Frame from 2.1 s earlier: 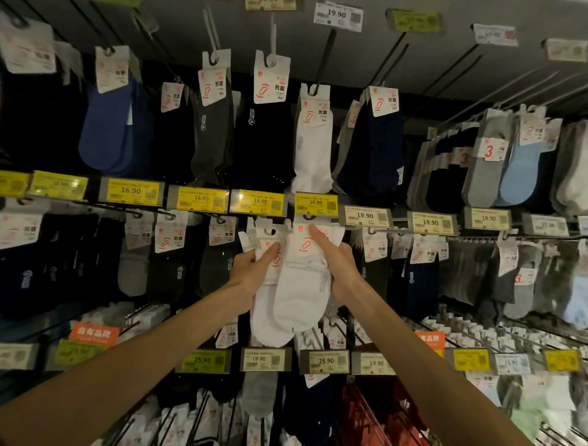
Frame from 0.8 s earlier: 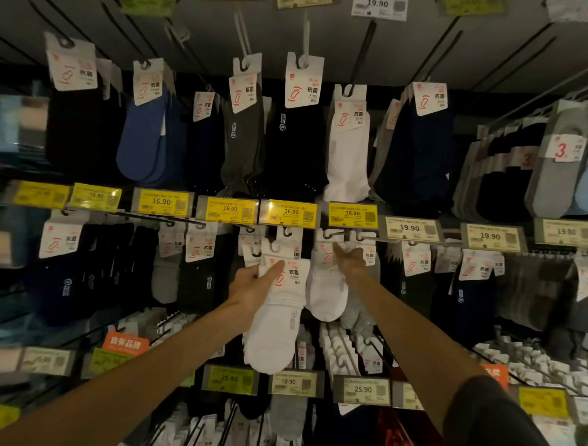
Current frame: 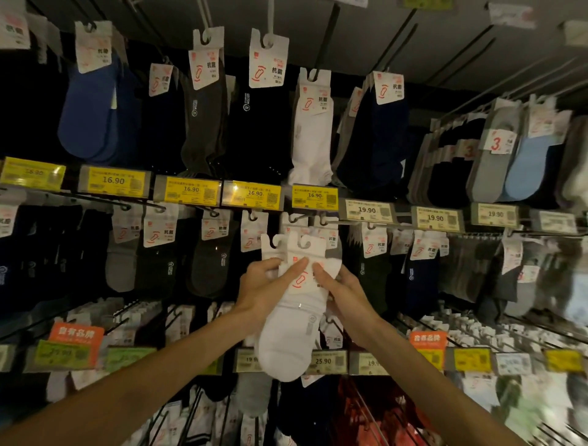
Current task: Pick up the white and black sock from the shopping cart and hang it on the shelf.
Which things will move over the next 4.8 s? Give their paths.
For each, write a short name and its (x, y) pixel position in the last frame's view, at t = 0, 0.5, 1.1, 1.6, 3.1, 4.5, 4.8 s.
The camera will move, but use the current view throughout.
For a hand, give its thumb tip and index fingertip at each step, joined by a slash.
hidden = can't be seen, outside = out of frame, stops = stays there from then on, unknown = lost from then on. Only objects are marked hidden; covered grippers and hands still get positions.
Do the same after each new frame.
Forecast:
white ankle socks with card: (294, 311) (313, 287) (311, 279) (308, 273) (297, 229) hidden hidden
white ankle socks with card: (269, 252) (275, 310) (273, 305) (258, 287) (299, 321) (303, 271) (298, 266)
left hand: (305, 262)/(302, 267) (310, 248)/(307, 263) (299, 241)/(300, 252) (268, 250)/(268, 250) (312, 283)/(291, 240) (293, 264)/(280, 241) (287, 278)/(279, 261)
right hand: (313, 267)/(311, 260) (328, 238)/(329, 235) (323, 227)/(325, 226) (314, 229)/(319, 228) (319, 278)/(321, 264) (310, 237)/(316, 223) (308, 231)/(317, 222)

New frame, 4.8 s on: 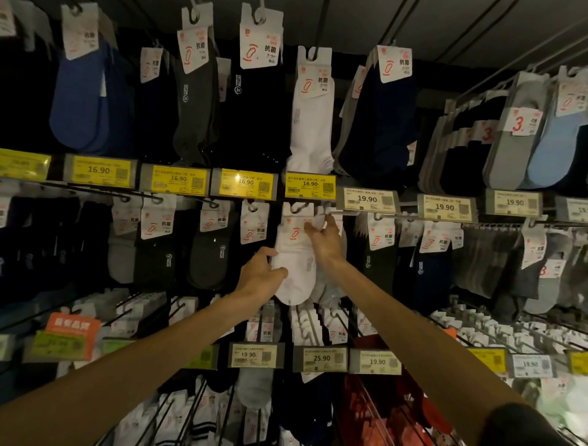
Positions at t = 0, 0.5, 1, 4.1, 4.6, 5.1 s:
left hand: (284, 271)/(277, 253) (267, 285)/(264, 271) (235, 377)/(247, 374) outside outside outside
right hand: (308, 223)/(318, 212) (312, 235)/(331, 224) (287, 360)/(281, 349) outside outside outside

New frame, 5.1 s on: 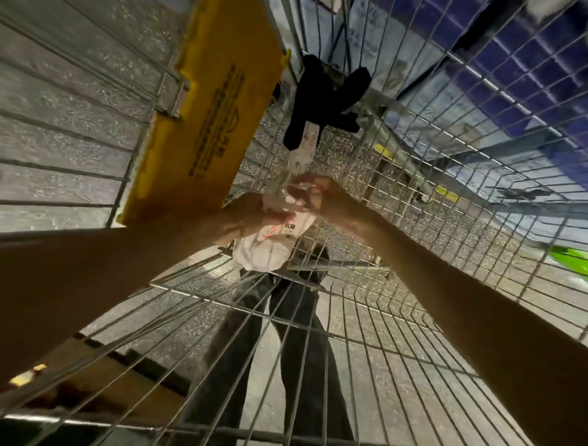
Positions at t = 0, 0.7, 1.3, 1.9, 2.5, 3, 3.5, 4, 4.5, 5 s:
white socks with card: (271, 237) (267, 232) outside hidden hidden hidden hidden hidden hidden hidden
black socks with card: (322, 99) (347, 120) outside hidden hidden hidden hidden hidden hidden hidden
left hand: (290, 214)/(279, 207) (283, 199)/(269, 185) unknown
right hand: (295, 197)/(290, 188) (334, 128)/(336, 107) unknown

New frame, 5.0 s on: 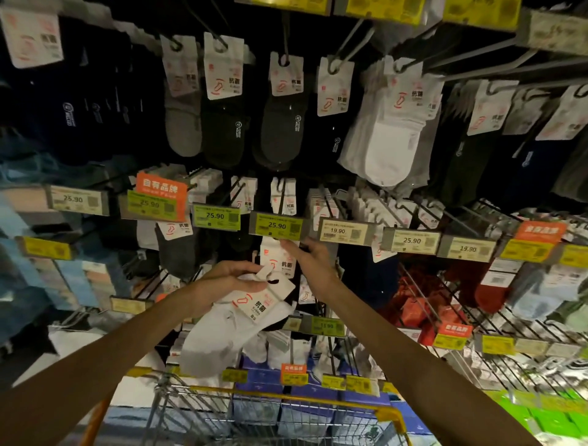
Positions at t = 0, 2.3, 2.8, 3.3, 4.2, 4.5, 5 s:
white socks with card: (231, 324) (264, 276) (292, 330) (372, 261) (426, 132) (423, 139) (402, 142)
left hand: (271, 289)/(272, 271) (275, 247)/(271, 247) (294, 291)/(294, 279) (393, 212)/(378, 165) (453, 64)/(435, 22) (450, 66)/(434, 35) (416, 100)/(410, 62)
right hand: (282, 243)/(279, 237) (289, 241)/(289, 242) (303, 302)/(310, 276) (405, 217)/(420, 185) (470, 71)/(478, 45) (472, 69)/(476, 47) (433, 80)/(441, 59)

